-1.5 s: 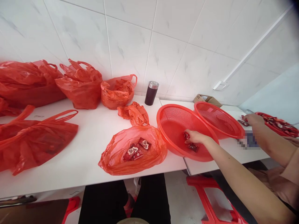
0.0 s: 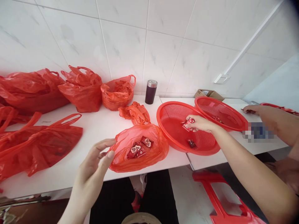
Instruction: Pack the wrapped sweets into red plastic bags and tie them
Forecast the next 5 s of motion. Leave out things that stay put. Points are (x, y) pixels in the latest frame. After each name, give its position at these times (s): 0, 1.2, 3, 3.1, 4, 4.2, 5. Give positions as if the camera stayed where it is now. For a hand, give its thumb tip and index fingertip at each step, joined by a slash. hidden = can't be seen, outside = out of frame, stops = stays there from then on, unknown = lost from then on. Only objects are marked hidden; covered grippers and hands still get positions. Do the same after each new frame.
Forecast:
red plastic bag: (139, 148) (138, 148) (130, 131) (129, 132) (117, 134) (121, 131) (125, 145)
handful of red wrapped sweets: (188, 124) (134, 150) hidden hidden hidden hidden hidden
left hand: (113, 152)/(114, 144) (120, 157)/(112, 146) unknown
right hand: (185, 127)/(187, 123) (190, 148)/(189, 142) (168, 89)/(168, 87) (165, 88)/(165, 85) (126, 108)/(124, 105) (124, 111)/(124, 109) (121, 130)/(114, 130)

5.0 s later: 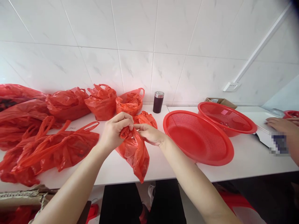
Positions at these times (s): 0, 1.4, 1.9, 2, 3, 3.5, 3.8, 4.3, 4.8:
red plastic bag: (134, 151) (131, 148) (131, 147) (131, 146) (134, 150) (132, 155) (128, 157) (93, 156) (97, 160)
left hand: (127, 128)/(131, 132) (116, 139)/(118, 140) (119, 138)/(119, 140) (118, 139)/(118, 141) (129, 146)/(127, 140) (125, 143)/(125, 153) (118, 148)/(122, 152) unknown
right hand: (132, 135)/(126, 134) (143, 135)/(143, 136) (144, 135)/(144, 136) (145, 135)/(145, 137) (147, 134)/(149, 132) (145, 143)/(142, 139) (145, 136)/(140, 137) (133, 145)/(130, 145) (132, 150)/(128, 151)

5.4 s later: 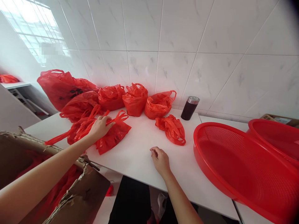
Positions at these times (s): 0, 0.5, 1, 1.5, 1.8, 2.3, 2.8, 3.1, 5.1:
red plastic bag: hidden hidden hidden hidden hidden hidden (172, 128) (168, 132) (176, 178)
knotted red plastic bag: (77, 132) (77, 132) (77, 132) (80, 133) (83, 133) (80, 128) (78, 127) (78, 127) hidden
left hand: (115, 124)/(112, 121) (111, 130)/(109, 127) (111, 129)/(102, 121) (92, 127)/(88, 125) (87, 128)/(90, 124) (84, 121)/(84, 118) (115, 121)/(117, 121) (141, 136)/(144, 125) (171, 168)/(169, 171)
right hand: (153, 152)/(150, 151) (153, 152)/(150, 151) (153, 152)/(150, 151) (153, 151)/(150, 152) (124, 158)/(125, 149) (121, 152)/(119, 148) (168, 134)/(169, 130) (167, 137)/(165, 136) unknown

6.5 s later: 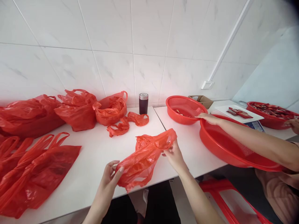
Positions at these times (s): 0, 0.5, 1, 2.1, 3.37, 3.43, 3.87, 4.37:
red plastic bag: (143, 162) (129, 160) (127, 161) (131, 167) (128, 167) stops
red plastic colander: (186, 110) (186, 110) (167, 126) (174, 134) stops
handful of red and gold wrapped sweets: hidden (177, 126) (177, 126) (168, 142) (136, 156) stops
left hand: (124, 167)/(121, 162) (129, 154)/(126, 149) (128, 144)/(123, 138) (118, 165)/(118, 160) (107, 157)/(109, 155) (109, 158)/(110, 156) (108, 163)/(108, 163) unknown
right hand: (162, 147)/(167, 134) (170, 141)/(168, 132) (173, 151)/(170, 150) (170, 148)/(166, 140) (171, 139)/(173, 129) (173, 142)/(173, 133) (178, 144)/(177, 137) (179, 152)/(177, 146)

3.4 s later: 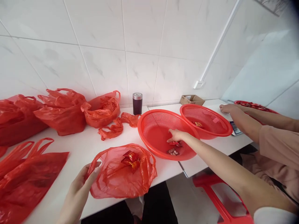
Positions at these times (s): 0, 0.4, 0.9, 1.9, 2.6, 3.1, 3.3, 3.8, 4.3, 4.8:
red plastic bag: (123, 172) (123, 171) (121, 172) (117, 176) (102, 177) (109, 154) (102, 146) (89, 170) (86, 173) (92, 181)
handful of dark red wrapped sweets: (175, 147) (175, 147) (175, 147) (105, 176) (84, 195) hidden hidden hidden hidden hidden
left hand: (100, 164)/(101, 161) (99, 170)/(99, 169) unknown
right hand: (168, 142)/(168, 133) (173, 144)/(172, 137) (174, 152)/(173, 146) (116, 165)/(114, 159) (138, 148)/(137, 147) (125, 100)/(123, 100) (125, 106)/(121, 104) (98, 129)/(90, 123) (93, 136)/(85, 133) (95, 154)/(92, 155)

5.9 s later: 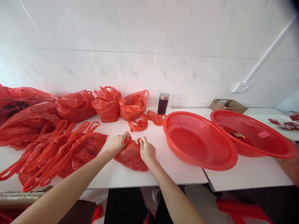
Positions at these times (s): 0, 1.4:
red plastic bag: (132, 156) (132, 148)
left hand: (129, 136)/(128, 139) (123, 127)/(121, 134)
right hand: (142, 141)/(140, 142) (154, 154)/(153, 163)

